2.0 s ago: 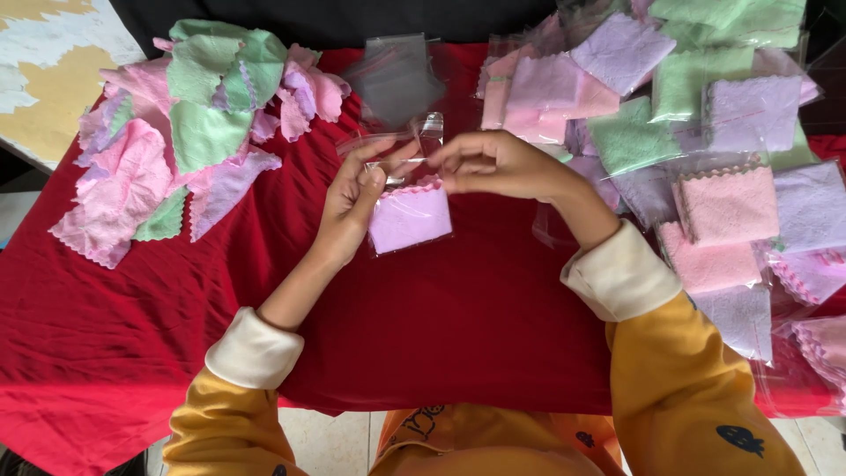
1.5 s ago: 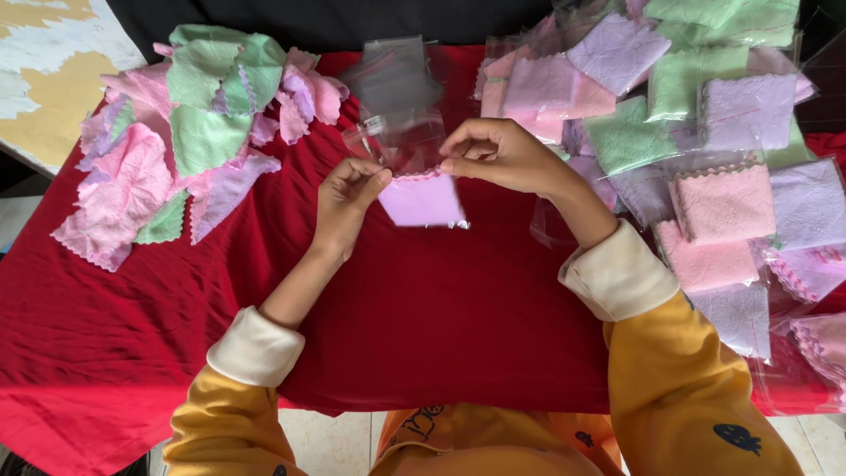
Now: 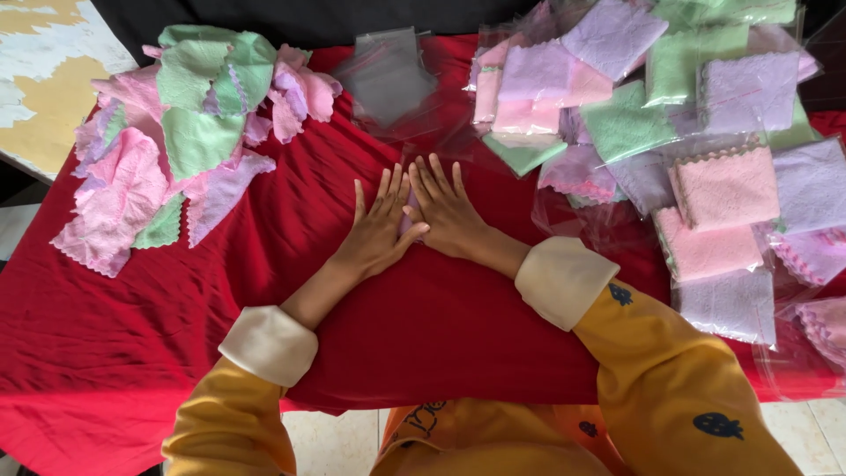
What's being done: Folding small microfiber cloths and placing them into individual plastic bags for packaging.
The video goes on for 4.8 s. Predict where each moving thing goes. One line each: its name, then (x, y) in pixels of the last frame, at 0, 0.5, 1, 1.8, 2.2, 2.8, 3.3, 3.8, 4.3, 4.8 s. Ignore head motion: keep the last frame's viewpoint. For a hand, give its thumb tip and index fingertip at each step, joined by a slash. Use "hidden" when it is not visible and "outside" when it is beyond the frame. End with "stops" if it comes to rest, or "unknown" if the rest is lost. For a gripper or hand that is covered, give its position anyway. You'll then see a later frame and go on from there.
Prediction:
purple cloth in clear plastic bag: (412, 216) (419, 220) (420, 207) (677, 23) (668, 14) stops
green and pink two-sided cloth: (200, 124) (200, 124) (200, 124) (200, 124) (200, 124) (200, 123) (379, 243) (382, 287) (385, 128) (396, 209)
left hand: (430, 225)/(408, 176) (432, 214)/(410, 182) (386, 195)/(386, 178) (280, 154)/(254, 139) (195, 188)/(170, 186) (181, 167)/(173, 167) (355, 180)/(358, 151) (346, 235)/(357, 195) (261, 148)/(256, 138) (351, 200)/(356, 184)
right hand: (405, 210)/(412, 169) (402, 209)/(412, 172) (433, 190)/(442, 158) (637, 45)/(649, 34) (593, 71)/(575, 76) (529, 104)/(529, 100) (443, 221)/(425, 151) (431, 291)/(381, 246) (504, 113)/(498, 106) (443, 203)/(435, 186)

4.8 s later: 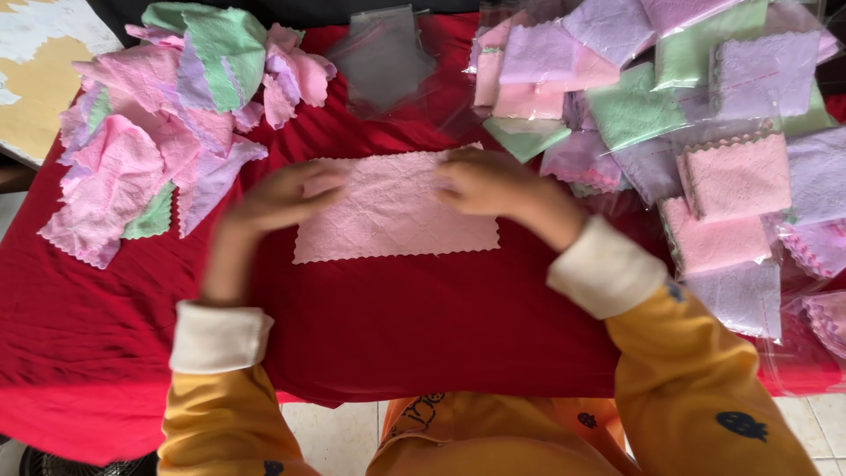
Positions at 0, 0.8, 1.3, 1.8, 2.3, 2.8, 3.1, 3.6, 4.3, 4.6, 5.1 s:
green and pink two-sided cloth: (395, 205) (398, 208) (395, 209) (424, 196) (423, 199) (421, 202) (420, 207) (421, 203) (383, 190) (381, 217) (388, 209)
left hand: (348, 194)/(353, 177) (347, 199)/(318, 169) (321, 239)/(306, 238) (394, 226)/(382, 227) (389, 185)/(372, 161) (398, 197)/(378, 159) (401, 200)/(383, 162) (406, 204)/(396, 171) (363, 172)/(355, 162) (370, 180)/(368, 144) (390, 205)/(381, 168)
right hand: (443, 197)/(436, 178) (444, 191)/(460, 152) (440, 200)/(430, 167) (404, 226)/(384, 214) (399, 237)/(390, 222) (406, 244)/(394, 240) (452, 257)/(446, 233) (475, 220)/(474, 225) (363, 236)/(363, 249) (384, 186)/(376, 165) (385, 252)/(393, 177)

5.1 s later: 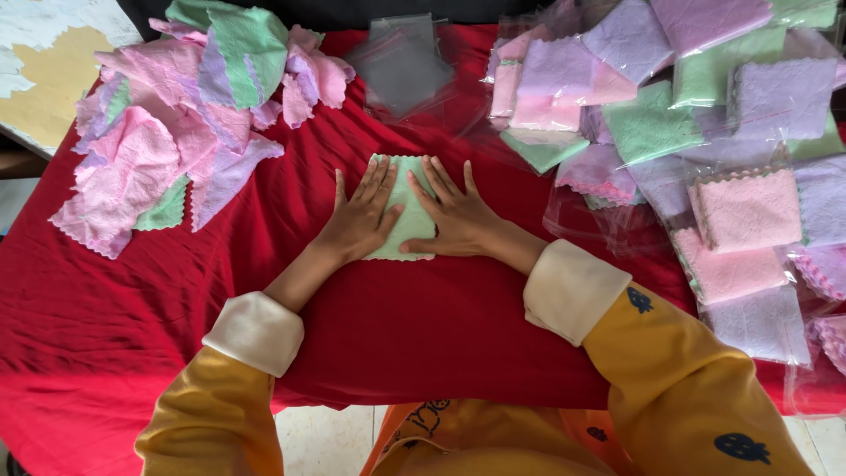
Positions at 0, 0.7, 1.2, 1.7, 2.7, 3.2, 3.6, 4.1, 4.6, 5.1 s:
clear plastic bag: hidden hidden hidden hidden hidden (402, 82) (420, 106) (452, 140) (405, 176) (429, 230)
left hand: (404, 205)/(396, 168) (393, 243)/(392, 239) (397, 249)/(397, 207) (385, 189)/(374, 189) (414, 193)/(386, 159) (413, 122)/(410, 97) (418, 127)/(409, 126) (423, 176)/(406, 122) (399, 175)/(414, 162) (417, 203)/(442, 219)
right hand: (398, 252)/(408, 177) (436, 228)/(422, 215) (420, 212)/(417, 211) (415, 187)/(427, 179) (391, 223)/(398, 171) (428, 186)/(418, 151) (476, 141)/(451, 142) (465, 130)/(461, 124) (467, 88)/(430, 120) (401, 203)/(424, 197)

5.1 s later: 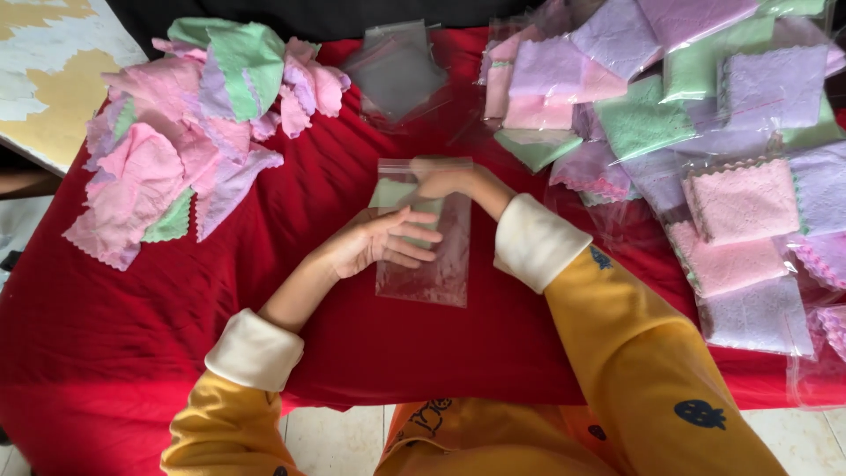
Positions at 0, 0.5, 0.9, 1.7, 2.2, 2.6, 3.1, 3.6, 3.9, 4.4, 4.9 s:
green and pink two-sided cloth: (403, 198) (457, 96) (430, 133) (448, 183) (456, 193) (458, 202) (463, 212) (456, 211) (446, 191) (434, 194) (416, 191)
clear plastic bag: (423, 233) (430, 231) (430, 230) (425, 247) (417, 250) (412, 260) (424, 262) (423, 263) (425, 249) (413, 250) (402, 237)
left hand: (409, 206)/(437, 222) (420, 220)/(440, 223) (417, 220)/(437, 218) (418, 222)/(437, 214) (414, 208)/(428, 197) (415, 212)/(440, 198) (415, 220)/(439, 205) (428, 220)/(442, 207) (411, 202)/(431, 190) (412, 210)/(421, 182) (405, 206)/(401, 170)
right hand: (398, 207)/(421, 200) (465, 101)/(482, 39) (429, 137)/(434, 79) (438, 183)/(429, 145) (437, 185)/(423, 162) (441, 189)/(420, 178) (438, 209)/(422, 195) (428, 213)/(410, 180) (436, 187)/(415, 139) (435, 184)/(413, 143) (427, 170)/(418, 155)

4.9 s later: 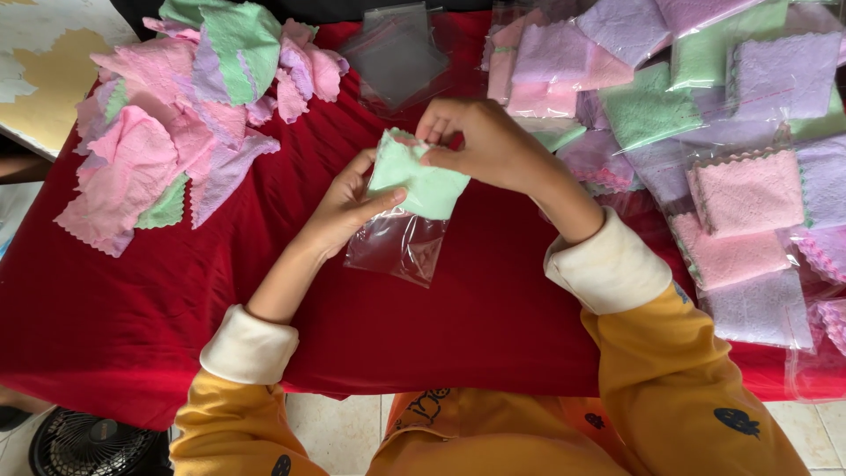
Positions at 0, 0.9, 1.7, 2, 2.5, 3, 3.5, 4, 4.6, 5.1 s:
green and pink two-sided cloth: (418, 176) (410, 185) (406, 194) (408, 201) (383, 173) (376, 166) (385, 173) (388, 183) (404, 176) (409, 174)
clear plastic bag: (402, 225) (399, 215) (400, 195) (403, 195) (381, 164) (375, 161) (379, 163) (382, 170) (397, 159) (400, 155)
left hand: (406, 192)/(401, 156) (400, 180)/(402, 156) (406, 204)/(407, 168) (414, 210)/(415, 175) (374, 167)/(371, 149) (343, 139)/(353, 139) (356, 145)/(342, 156) (360, 157)/(342, 165) (362, 156)/(351, 133) (362, 156)/(363, 160)
right hand: (428, 156)/(420, 140) (421, 174)/(429, 160) (416, 184)/(421, 165) (423, 200)/(431, 189) (412, 156)/(415, 61) (408, 152)/(403, 126) (404, 146)/(400, 140) (410, 140)/(405, 139) (419, 124)/(418, 131) (422, 117)/(419, 125)

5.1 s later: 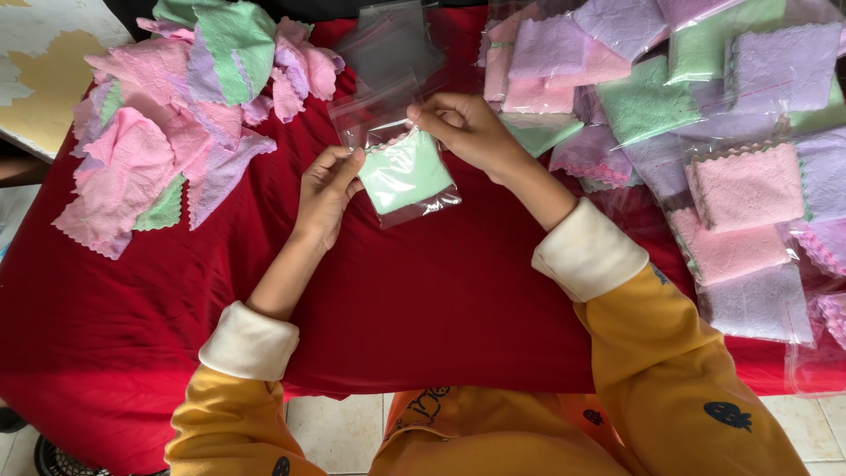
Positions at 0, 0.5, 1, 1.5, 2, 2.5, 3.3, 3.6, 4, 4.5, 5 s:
green and pink two-sided cloth: (404, 172) (401, 186) (393, 186) (395, 177) (399, 190) (402, 192) hidden hidden hidden hidden hidden
clear plastic bag: (395, 153) (393, 163) (382, 160) (383, 151) (396, 178) (400, 173) hidden hidden hidden hidden hidden
lavender and pink two-sided cloth: (221, 175) (221, 175) (221, 175) (221, 175) (221, 175) (221, 175) (221, 175) (235, 157) (229, 148) (361, 207) (385, 226)
left hand: (358, 155)/(359, 159) (354, 151)/(362, 161) (345, 149)/(354, 161) (345, 148)/(357, 157) (356, 156)/(323, 123) (409, 196)/(388, 160) (258, 146)/(235, 131) (234, 171)/(206, 157) (243, 163)/(228, 165) (367, 171)/(365, 174) (384, 215)/(388, 173)
right hand: (416, 115)/(414, 123) (413, 145)/(411, 134) (411, 132)/(412, 131) (411, 175)/(412, 163) (416, 168)/(416, 120) (397, 192)/(392, 157) (457, 106)/(444, 59) (466, 102)/(450, 64) (464, 91)/(451, 62) (413, 157)/(387, 124) (416, 198)/(375, 173)

